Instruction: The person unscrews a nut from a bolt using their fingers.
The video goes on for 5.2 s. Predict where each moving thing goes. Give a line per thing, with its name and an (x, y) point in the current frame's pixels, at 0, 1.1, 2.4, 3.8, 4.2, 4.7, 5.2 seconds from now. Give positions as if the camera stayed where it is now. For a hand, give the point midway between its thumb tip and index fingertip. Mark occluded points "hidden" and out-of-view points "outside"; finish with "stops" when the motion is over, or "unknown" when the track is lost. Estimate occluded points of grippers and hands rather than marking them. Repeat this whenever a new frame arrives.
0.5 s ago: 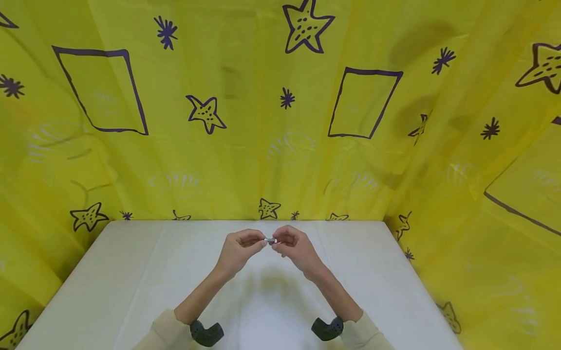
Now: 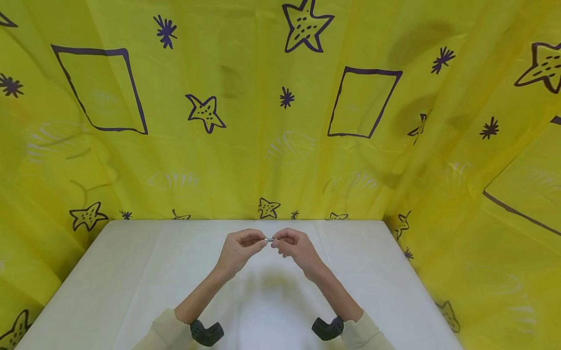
silver metal bolt: (268, 240) (268, 238) (268, 240) (268, 239) (266, 245) (268, 260) (267, 268)
small silver nut: (273, 240) (274, 239) (275, 240) (276, 239) (276, 246) (279, 260) (280, 268)
left hand: (269, 242) (269, 242) (269, 242) (267, 241) (266, 247) (269, 263) (268, 271)
right hand: (277, 242) (276, 242) (277, 242) (279, 243) (280, 248) (282, 263) (284, 271)

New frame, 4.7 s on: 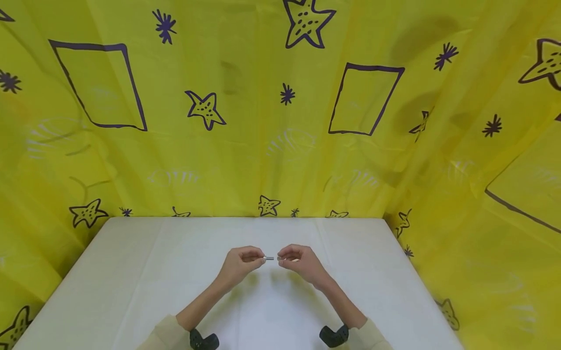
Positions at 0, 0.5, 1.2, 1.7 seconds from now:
silver metal bolt: (268, 258) (267, 266) (264, 274) (265, 275)
small silver nut: (279, 258) (280, 266) (279, 272) (279, 274)
left hand: (269, 261) (268, 269) (265, 275) (267, 275)
right hand: (282, 260) (284, 268) (282, 274) (283, 274)

